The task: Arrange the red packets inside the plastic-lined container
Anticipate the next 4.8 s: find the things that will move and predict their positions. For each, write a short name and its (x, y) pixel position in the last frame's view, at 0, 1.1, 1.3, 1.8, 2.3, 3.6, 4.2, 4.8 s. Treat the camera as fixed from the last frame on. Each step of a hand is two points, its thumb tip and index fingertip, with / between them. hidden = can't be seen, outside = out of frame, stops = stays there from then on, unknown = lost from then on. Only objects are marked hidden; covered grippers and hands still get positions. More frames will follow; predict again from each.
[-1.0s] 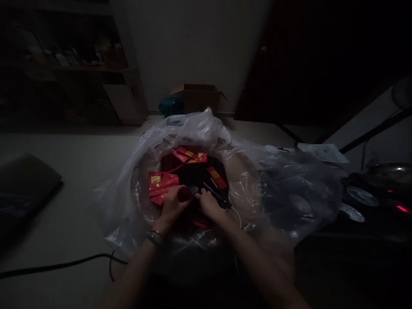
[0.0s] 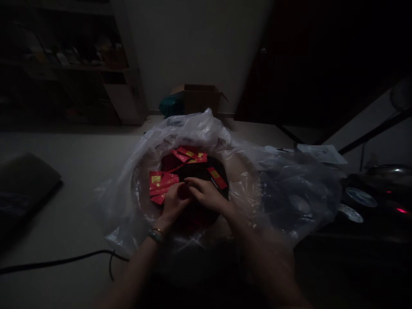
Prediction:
black corded heat sealer: hidden hidden hidden (212, 188) (200, 184) (213, 181) (216, 194) (216, 194)
red packet with gold label: (184, 191) (194, 188) (192, 187) (189, 190) (189, 196) (189, 197) (192, 202) (186, 207)
left hand: (190, 194)/(185, 184) (197, 195)/(196, 189) (197, 190)/(197, 185) (196, 190)/(194, 189) (199, 197)/(197, 194) (196, 190)/(194, 192) (199, 201)/(196, 200) (180, 203)/(188, 199)
right hand: (190, 188)/(182, 181) (194, 179)/(191, 179) (198, 175)/(195, 169) (211, 191)/(213, 181) (197, 189)/(194, 184) (208, 184)/(209, 177) (197, 185)/(199, 190) (210, 210)/(208, 211)

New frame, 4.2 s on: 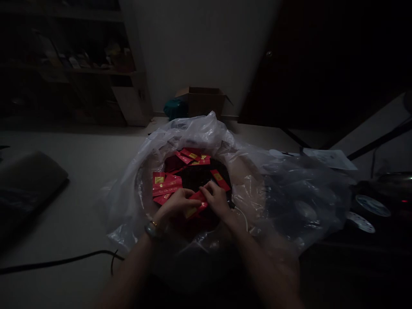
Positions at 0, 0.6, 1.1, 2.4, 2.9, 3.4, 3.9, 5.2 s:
red packet with gold label: (195, 204) (188, 209) (197, 218) hidden hidden hidden hidden hidden
stack of red packets: (171, 183) (171, 183) (171, 183) (169, 184) (173, 185) (190, 200) (192, 215) (189, 223)
left hand: (202, 203)/(199, 202) (182, 205)/(191, 200) unknown
right hand: (200, 187)/(202, 193) (213, 213)/(211, 213) (202, 227)/(204, 223) (171, 177)/(174, 174) (179, 175)/(177, 173) (203, 196)/(201, 192) (201, 212)/(192, 204) (193, 226)/(194, 214)

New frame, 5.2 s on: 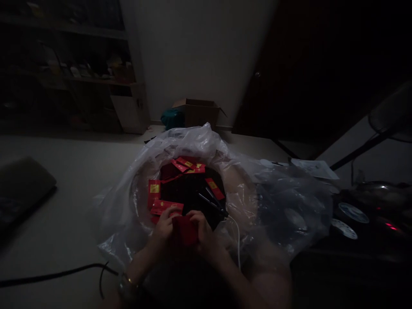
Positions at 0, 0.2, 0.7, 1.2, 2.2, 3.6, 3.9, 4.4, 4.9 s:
stack of red packets: (185, 230) (187, 229) (186, 228) (188, 222) (179, 219) (193, 224) stops
red packet with gold label: hidden hidden hidden hidden hidden (188, 207) (192, 210) (193, 203) (198, 198)
right hand: (189, 234)/(190, 222) (192, 233)/(189, 213) (190, 232)/(187, 209) (194, 226)/(189, 207) (182, 229)/(184, 207) (197, 209)/(196, 204) (197, 202)/(192, 188) (197, 196)/(197, 197) (196, 198)/(196, 195)

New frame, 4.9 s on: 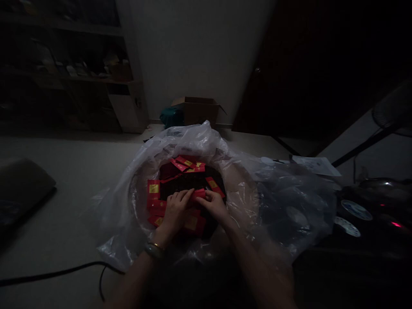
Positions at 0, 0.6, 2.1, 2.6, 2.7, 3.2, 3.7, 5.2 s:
red packet with gold label: (198, 197) (195, 207) (181, 203) (178, 203) (179, 201) (178, 199) (178, 200) (191, 197)
left hand: (193, 206)/(194, 190) (193, 211)/(196, 199) (185, 204)/(181, 195) (185, 203)/(179, 194) (184, 202)/(178, 193) (185, 202)/(177, 192) (185, 200)/(177, 189) unknown

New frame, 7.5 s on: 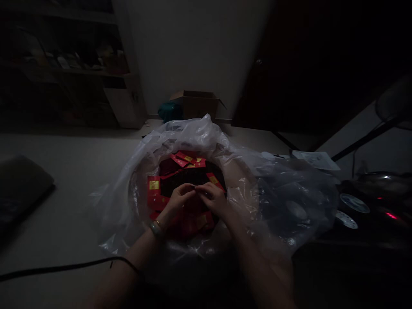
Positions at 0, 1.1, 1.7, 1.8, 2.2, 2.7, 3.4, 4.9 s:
black corded heat sealer: hidden (209, 194) (208, 174) (203, 177) (199, 185) (200, 188) (210, 185) (216, 198)
red packet with gold label: (192, 199) (189, 198) (186, 191) (187, 194) (189, 203) (189, 208) (188, 205) (201, 221)
left hand: (197, 193)/(196, 188) (197, 193)/(196, 193) (192, 185)/(191, 182) (194, 187)/(193, 184) (199, 194)/(197, 191) (196, 191)/(194, 195) (192, 190)/(191, 192) (201, 232)/(198, 230)
right hand: (199, 194)/(195, 191) (207, 197)/(209, 187) (203, 178)/(203, 171) (199, 179)/(197, 176) (196, 188)/(194, 191) (198, 191)/(195, 192) (207, 186)/(209, 191) (213, 230)/(206, 231)

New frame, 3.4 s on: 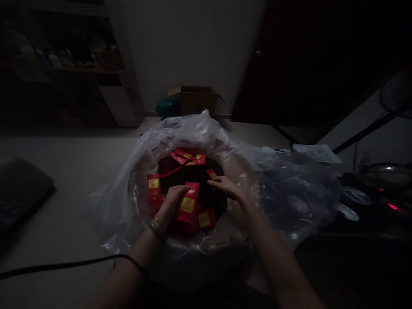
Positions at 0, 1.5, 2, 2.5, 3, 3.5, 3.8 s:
black corded heat sealer: (210, 182) (215, 195) stops
red packet with gold label: (189, 203) (202, 219) stops
left hand: (191, 188)/(191, 189) (202, 230)/(199, 227) (179, 185)/(178, 180) (171, 174)/(170, 174) (166, 174)/(168, 175) (192, 206)/(187, 203) (195, 221)/(193, 214)
right hand: (207, 183)/(209, 188) (214, 227)/(207, 228) (215, 223)/(207, 223) (212, 233)/(200, 229) (207, 237)/(194, 228) (206, 236)/(194, 230) (207, 236)/(195, 231)

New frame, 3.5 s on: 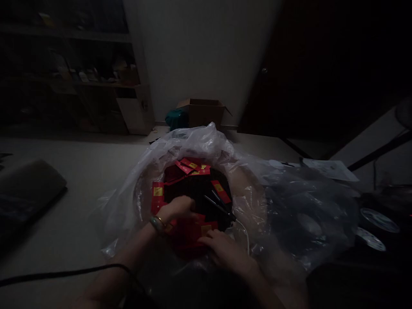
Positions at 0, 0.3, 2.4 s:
red packet with gold label: (207, 229) (207, 229) (212, 217)
left hand: (195, 217)/(191, 213) (198, 234)/(196, 226) (202, 209)/(208, 205)
right hand: (209, 251)/(196, 243) (209, 251)/(197, 244) (221, 222)/(218, 208)

